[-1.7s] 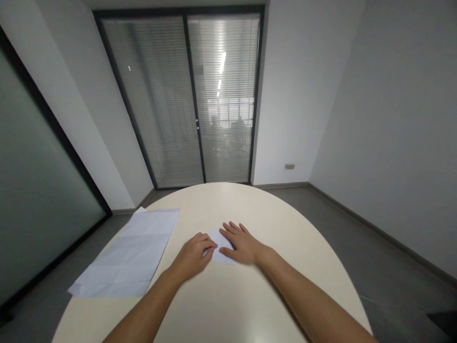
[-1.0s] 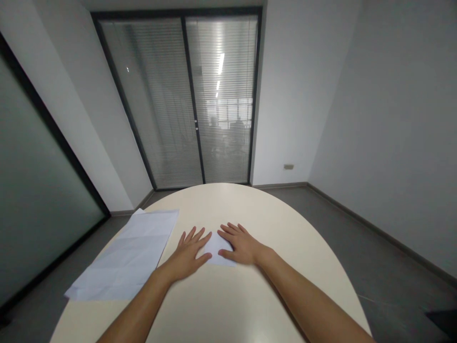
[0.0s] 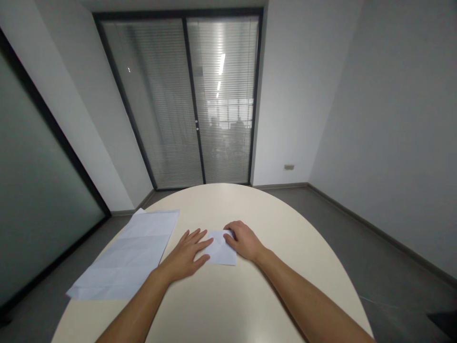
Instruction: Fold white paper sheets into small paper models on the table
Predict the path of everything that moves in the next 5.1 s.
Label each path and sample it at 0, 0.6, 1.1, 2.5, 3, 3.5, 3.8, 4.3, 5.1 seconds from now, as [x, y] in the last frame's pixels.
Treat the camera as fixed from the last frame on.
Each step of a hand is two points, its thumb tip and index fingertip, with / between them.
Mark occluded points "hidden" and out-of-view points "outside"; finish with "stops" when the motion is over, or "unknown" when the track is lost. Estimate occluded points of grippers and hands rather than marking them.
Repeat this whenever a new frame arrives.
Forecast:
small folded white paper boat: [220, 247] [220, 247] [220, 247] [217, 232] stops
left hand: [208, 256]/[214, 239] [208, 256]/[214, 240] [208, 256]/[214, 240] [201, 234]/[205, 231] [201, 244]/[210, 242] [211, 251]/[214, 246] [211, 249]/[217, 246] [209, 244]/[210, 249] [205, 243]/[209, 229]
right hand: [226, 235]/[224, 233] [229, 230]/[233, 234] [228, 232]/[228, 227] [230, 233]/[220, 230] [231, 241]/[217, 236] [229, 243]/[218, 240] [229, 243]/[220, 242] [225, 237]/[225, 240] [227, 236]/[224, 221]

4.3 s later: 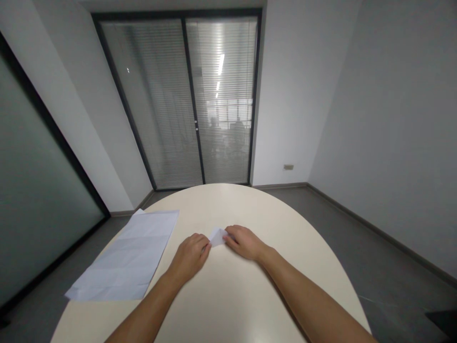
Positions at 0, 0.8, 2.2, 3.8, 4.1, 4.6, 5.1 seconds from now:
left hand: [209, 244]/[210, 249] [205, 243]/[209, 229] [213, 250]/[217, 248] [208, 245]/[215, 242] [207, 244]/[213, 241] [207, 244]/[211, 242] [206, 243]/[209, 242]
right hand: [225, 237]/[226, 240] [227, 236]/[224, 221] [216, 257]/[215, 231] [220, 243]/[216, 240] [221, 242]/[219, 238] stops

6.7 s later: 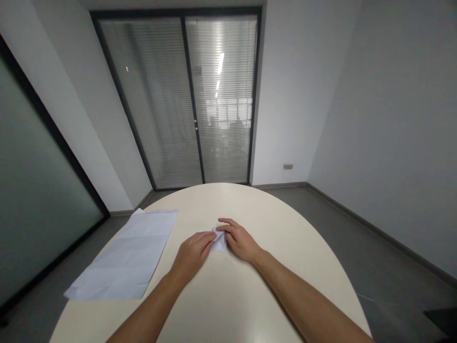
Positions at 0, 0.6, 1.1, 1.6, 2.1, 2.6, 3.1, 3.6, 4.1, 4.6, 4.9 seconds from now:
left hand: [211, 241]/[218, 237] [217, 255]/[226, 249] [213, 247]/[222, 243] [212, 246]/[219, 242] [213, 245]/[218, 248] [211, 247]/[217, 240] [213, 248]/[218, 235] [212, 253]/[219, 253] [210, 250]/[217, 251] [212, 248]/[215, 245] [215, 249]/[213, 240]
right hand: [228, 233]/[216, 230] [222, 239]/[215, 237] [220, 254]/[214, 233] [218, 251]/[213, 234] [218, 252]/[213, 234] [217, 256]/[212, 235] [216, 255]/[213, 230] [216, 254]/[214, 233] [219, 247]/[214, 240] [218, 250]/[215, 240] [219, 242]/[218, 238]

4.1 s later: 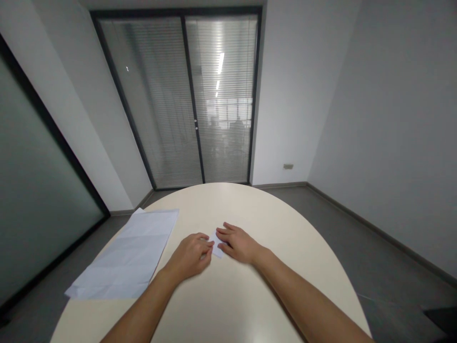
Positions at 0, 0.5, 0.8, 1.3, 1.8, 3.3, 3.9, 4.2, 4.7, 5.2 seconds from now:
small folded white paper boat: [216, 243] [216, 242] [215, 241] [215, 241] [215, 239] [213, 232] stops
left hand: [210, 250]/[217, 251] [212, 248]/[214, 245] [215, 248]/[213, 240] [214, 248]/[214, 238] [213, 246]/[212, 233] [208, 236]/[213, 232] [202, 231]/[207, 229] [199, 228]/[202, 226] [195, 227]/[196, 225] [200, 235]/[203, 228]
right hand: [219, 246]/[214, 239] [218, 249]/[215, 239] [219, 242]/[218, 237] [219, 240]/[224, 234] [220, 238]/[221, 231] [218, 234]/[214, 233] [223, 226]/[219, 224] [231, 222]/[224, 218] [227, 234]/[226, 225] [230, 231]/[227, 221]

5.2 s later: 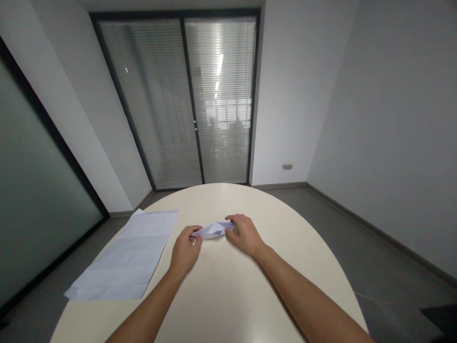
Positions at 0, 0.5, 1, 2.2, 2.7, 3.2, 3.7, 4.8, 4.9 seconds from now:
small folded white paper boat: [214, 231] [215, 232] [215, 236] [212, 238] [212, 237] [213, 236] [214, 236] [227, 220] [232, 218]
left hand: [199, 235]/[202, 228] [204, 236]/[207, 236] [206, 241]/[211, 237] [206, 244]/[213, 237] [211, 252]/[214, 236] [212, 251]/[215, 242] [213, 250]/[215, 238] [212, 249]/[211, 234] [212, 249]/[211, 234]
right hand: [228, 230]/[225, 221] [227, 230]/[225, 228] [220, 237]/[221, 236] [219, 246]/[210, 235] [214, 256]/[211, 232] [220, 242]/[212, 237] [221, 245]/[215, 238] [231, 229]/[231, 231] [236, 226]/[236, 229]

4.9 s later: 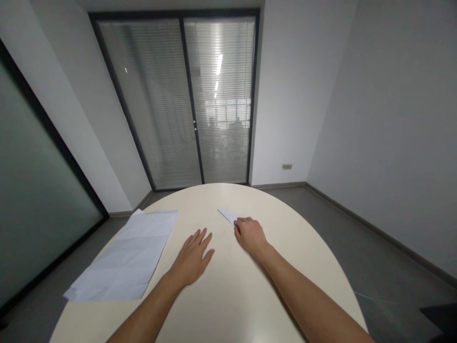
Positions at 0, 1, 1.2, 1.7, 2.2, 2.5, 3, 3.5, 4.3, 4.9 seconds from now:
small folded white paper boat: [233, 218] [270, 208] [270, 207] [273, 205] stops
creased white paper sheet: [130, 251] [130, 251] [130, 251] [130, 251] [137, 252] [138, 251] [165, 234] [218, 243] [226, 257] [227, 256]
right hand: [236, 227]/[236, 230] [261, 216]/[272, 211] [261, 216]/[272, 210] [255, 218]/[258, 206] [247, 224]/[245, 214] [246, 224]/[243, 219] [246, 223]/[242, 219] [246, 215]/[240, 209] [237, 229]/[240, 217] [226, 241]/[227, 224]

